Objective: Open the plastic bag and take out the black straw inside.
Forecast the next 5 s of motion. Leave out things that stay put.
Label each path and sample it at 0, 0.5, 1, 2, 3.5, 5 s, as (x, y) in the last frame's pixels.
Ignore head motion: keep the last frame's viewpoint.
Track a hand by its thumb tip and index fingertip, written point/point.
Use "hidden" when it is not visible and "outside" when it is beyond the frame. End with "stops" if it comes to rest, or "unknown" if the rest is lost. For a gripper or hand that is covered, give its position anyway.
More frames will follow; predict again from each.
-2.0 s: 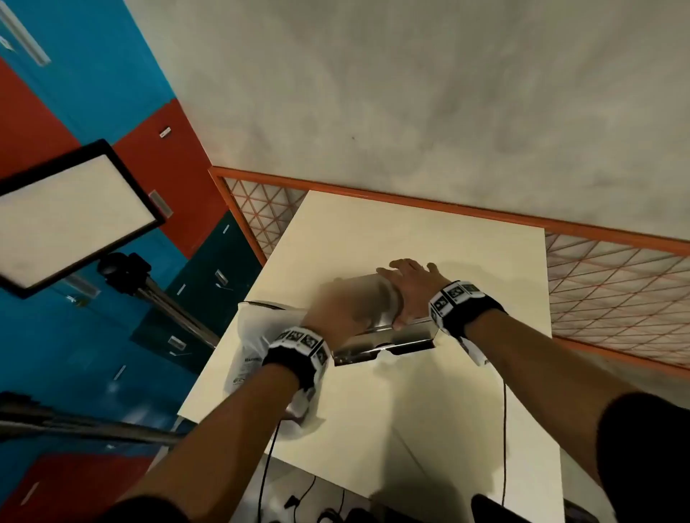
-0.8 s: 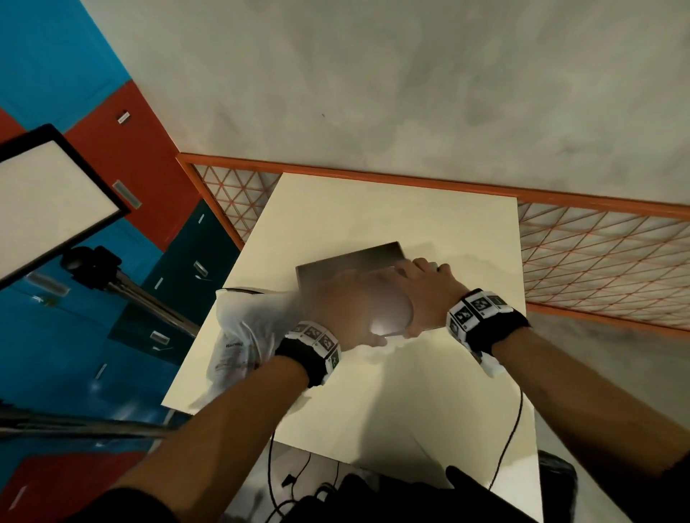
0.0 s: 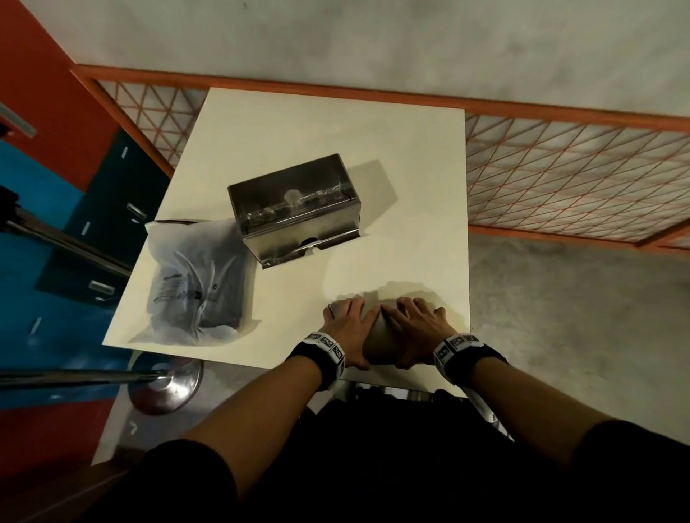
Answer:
stainless steel lid: (384, 331) (385, 336) (384, 334) (356, 336) stops
frosted plastic zip bag: (197, 281) (197, 281) (197, 281) (228, 278) (224, 266) (256, 255)
bundle of black straws: (199, 291) (199, 291) (199, 291) (228, 287) (222, 276) (251, 253)
left hand: (369, 369)/(374, 307) (371, 373)/(372, 312) (371, 374)/(371, 313) (171, 271)/(171, 272) (171, 286)/(171, 279) (159, 216)/(95, 190)
right hand: (399, 369)/(385, 307) (398, 374)/(387, 314) (400, 374)/(387, 314) (226, 284)/(247, 287) (211, 281)/(210, 265) (262, 178)/(263, 192)

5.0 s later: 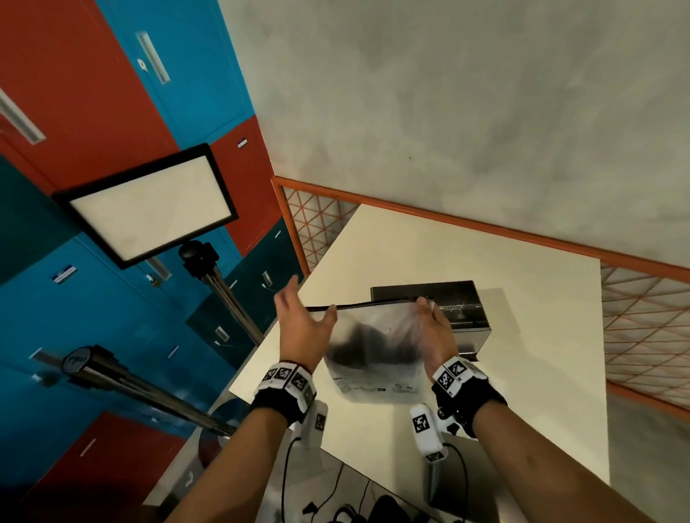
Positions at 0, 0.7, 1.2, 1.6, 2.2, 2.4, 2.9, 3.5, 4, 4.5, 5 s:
frosted plastic zip bag: (373, 350) (385, 359) (389, 356) (389, 350) (384, 355) (383, 357) (383, 355) (380, 354) (374, 354) stops
bundle of black straws: (372, 348) (396, 349) (390, 353) (388, 346) (380, 345) (380, 348) (381, 350) (377, 347) (370, 350) stops
left hand: (333, 306)/(298, 278) (407, 296)/(405, 298) (396, 297)/(392, 301) (382, 298)/(379, 302) (375, 298)/(373, 298) (375, 299)/(372, 301) (357, 303)/(356, 306) (342, 299)/(343, 303) (336, 301)/(337, 304) (319, 307)/(323, 306) (326, 308)/(332, 305)
right hand: (417, 295)/(410, 304) (419, 297)/(407, 304) (427, 291)/(423, 308) (441, 289)/(435, 298) (384, 296)/(382, 298) (386, 296)/(385, 300) (401, 299)/(395, 303) (377, 298)/(376, 291) (352, 299)/(355, 303) (356, 298)/(359, 303) (344, 306)/(338, 303)

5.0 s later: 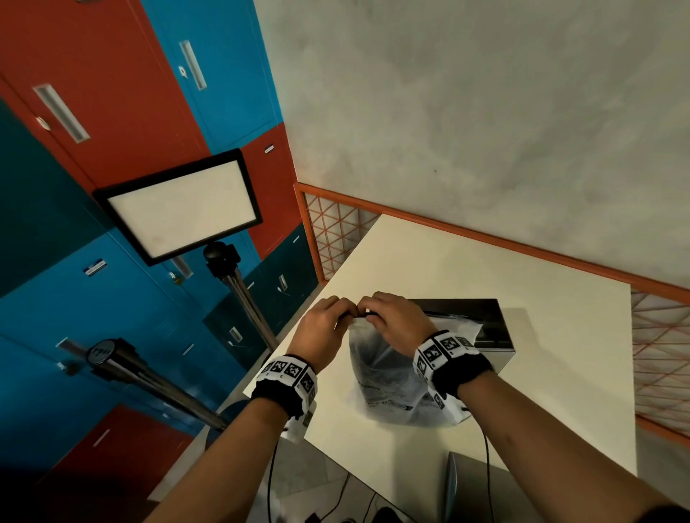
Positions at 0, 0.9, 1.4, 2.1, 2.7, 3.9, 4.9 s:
frosted plastic zip bag: (397, 371) (395, 360) (389, 379) (387, 374) (389, 391) (390, 376) (393, 380)
bundle of black straws: (392, 366) (387, 360) (384, 365) (387, 363) (388, 383) (391, 352) (393, 356)
left hand: (349, 318)/(355, 316) (324, 314)/(342, 309) (355, 366)/(359, 352) (372, 357)/(376, 352) (369, 342)/(365, 366) (370, 333)/(374, 349) (384, 381)/(359, 359)
right hand: (367, 318)/(361, 314) (442, 304)/(452, 316) (416, 384)/(413, 339) (397, 370)/(399, 345) (405, 339)/(408, 346) (403, 344)/(409, 338) (424, 390)/(414, 343)

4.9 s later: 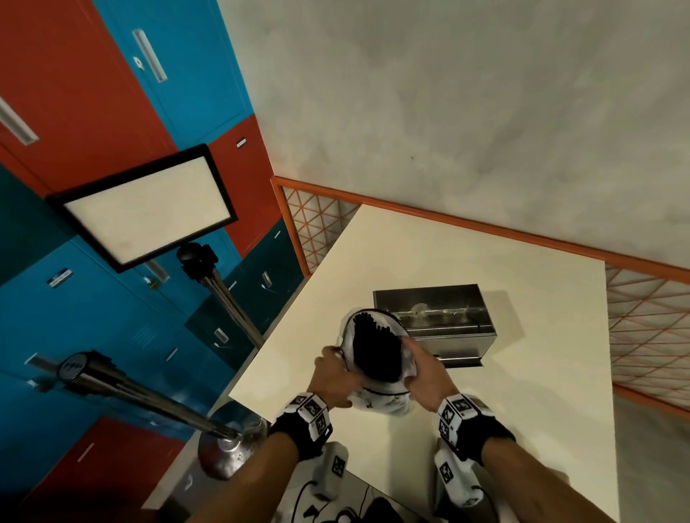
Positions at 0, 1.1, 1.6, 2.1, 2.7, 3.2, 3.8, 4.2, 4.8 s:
frosted plastic zip bag: (377, 373) (372, 381) (372, 382) (368, 386) (364, 404) (361, 394) (374, 390) (379, 386) (449, 312)
bundle of black straws: (376, 348) (371, 357) (372, 353) (365, 352) (362, 364) (359, 358) (365, 357) (362, 345) (412, 278)
left hand: (368, 375)/(343, 354) (345, 346)/(330, 347) (336, 366)/(337, 359) (356, 379)/(342, 322) (357, 410)/(345, 342) (353, 396)/(348, 339) (363, 396)/(349, 331) (365, 377)/(355, 328) (431, 302)/(402, 276)
right hand: (409, 381)/(397, 334) (402, 353)/(396, 337) (403, 383)/(396, 348) (390, 378)/(396, 332) (363, 399)/(379, 340) (364, 385)/(371, 345) (369, 413)/(378, 354) (363, 376)/(373, 340) (423, 303)/(429, 262)

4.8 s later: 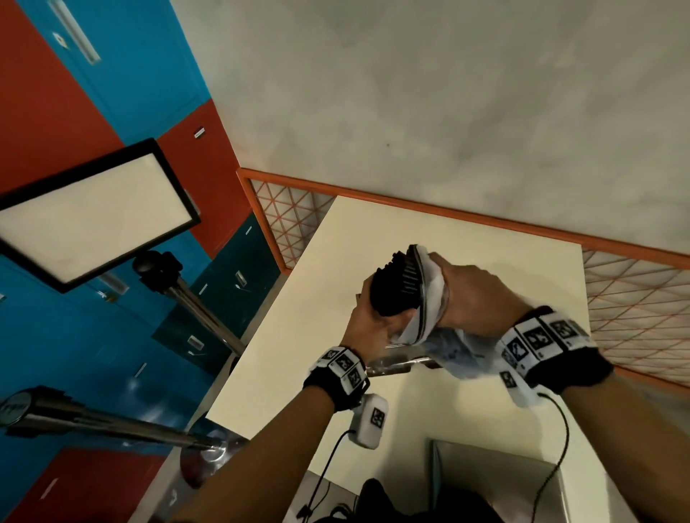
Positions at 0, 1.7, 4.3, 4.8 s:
frosted plastic zip bag: (442, 324) (443, 315) (433, 276) (441, 289)
bundle of black straws: (399, 286) (395, 320) (419, 298) (419, 309)
left hand: (421, 310)/(387, 280) (386, 289)/(391, 306) (389, 285)/(396, 297) (384, 291)/(380, 305)
right hand: (414, 315)/(417, 268) (430, 334)/(416, 309) (460, 240)/(449, 244) (443, 272)/(463, 272)

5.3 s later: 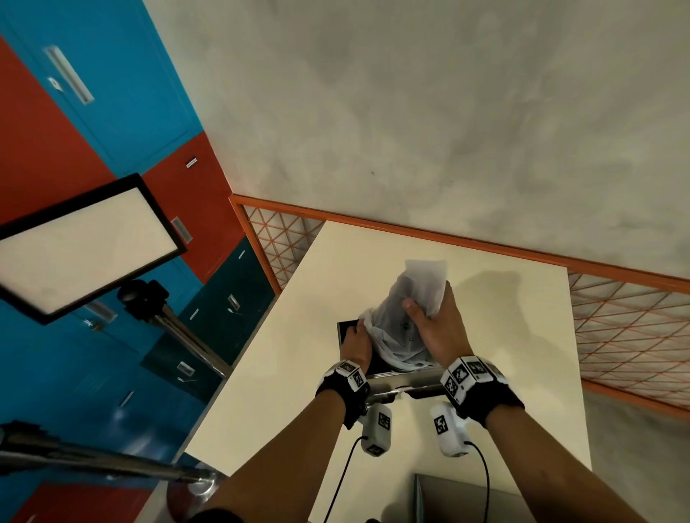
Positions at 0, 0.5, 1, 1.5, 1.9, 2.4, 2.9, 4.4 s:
frosted plastic zip bag: (404, 318) (400, 314) (406, 319) (405, 320) (396, 316) (423, 319) (384, 318) (402, 327)
bundle of black straws: (392, 339) (390, 338) (388, 344) (388, 346) (384, 348) stops
right hand: (407, 301)/(426, 283) (418, 280)/(417, 271) (411, 287)/(429, 284) (412, 287)/(417, 291) (400, 282)/(404, 287) (432, 295)/(446, 283) (384, 301)/(386, 287) (395, 340)/(411, 299)

